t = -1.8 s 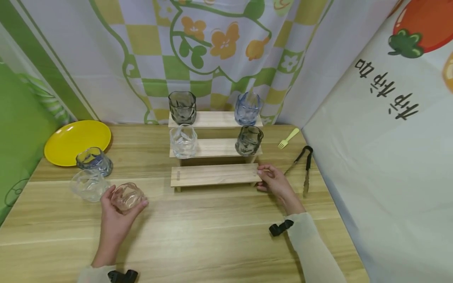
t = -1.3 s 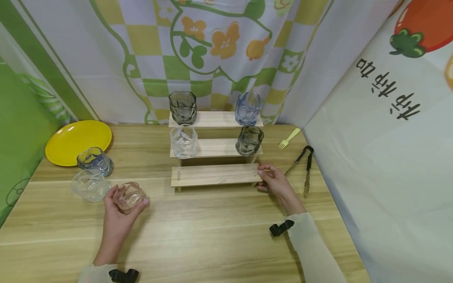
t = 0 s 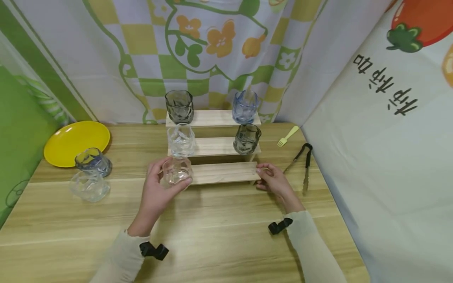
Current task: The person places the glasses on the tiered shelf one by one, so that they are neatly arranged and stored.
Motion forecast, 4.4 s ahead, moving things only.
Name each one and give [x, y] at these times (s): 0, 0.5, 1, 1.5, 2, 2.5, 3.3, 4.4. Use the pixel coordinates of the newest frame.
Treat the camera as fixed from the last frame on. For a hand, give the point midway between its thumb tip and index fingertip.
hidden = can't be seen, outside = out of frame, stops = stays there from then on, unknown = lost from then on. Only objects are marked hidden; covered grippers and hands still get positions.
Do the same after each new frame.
pink-tinted glass: [177, 171] [230, 165] [247, 166] stops
clear glass: [90, 186] [90, 186] [90, 186] [90, 186] [90, 186] [90, 186] [86, 184] [100, 190]
left hand: [186, 168] [238, 163] [254, 163] [256, 163] [255, 162] [226, 174] [95, 177] [106, 180]

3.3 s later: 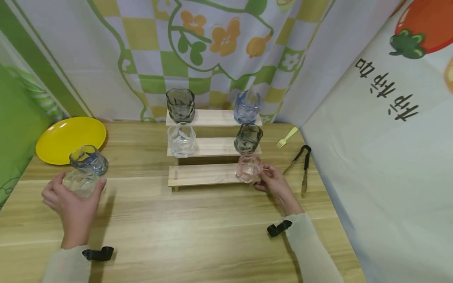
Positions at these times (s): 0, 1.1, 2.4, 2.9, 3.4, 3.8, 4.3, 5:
clear glass: [81, 184] [95, 189] [142, 187] [196, 174] [213, 169] stops
left hand: [91, 176] [102, 180] [149, 180] [205, 171] [221, 165] [223, 163] [225, 161] [162, 166]

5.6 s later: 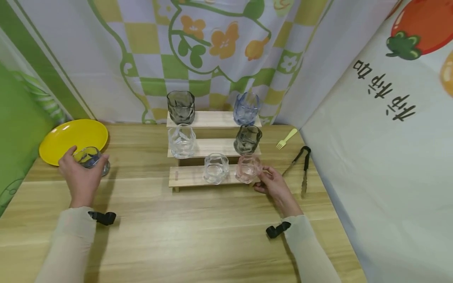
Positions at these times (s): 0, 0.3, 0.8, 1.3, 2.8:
blue-gray glass: [92, 161] [95, 163] [98, 169] [100, 174] [173, 173]
left hand: [97, 151] [100, 153] [103, 158] [104, 165] [181, 171]

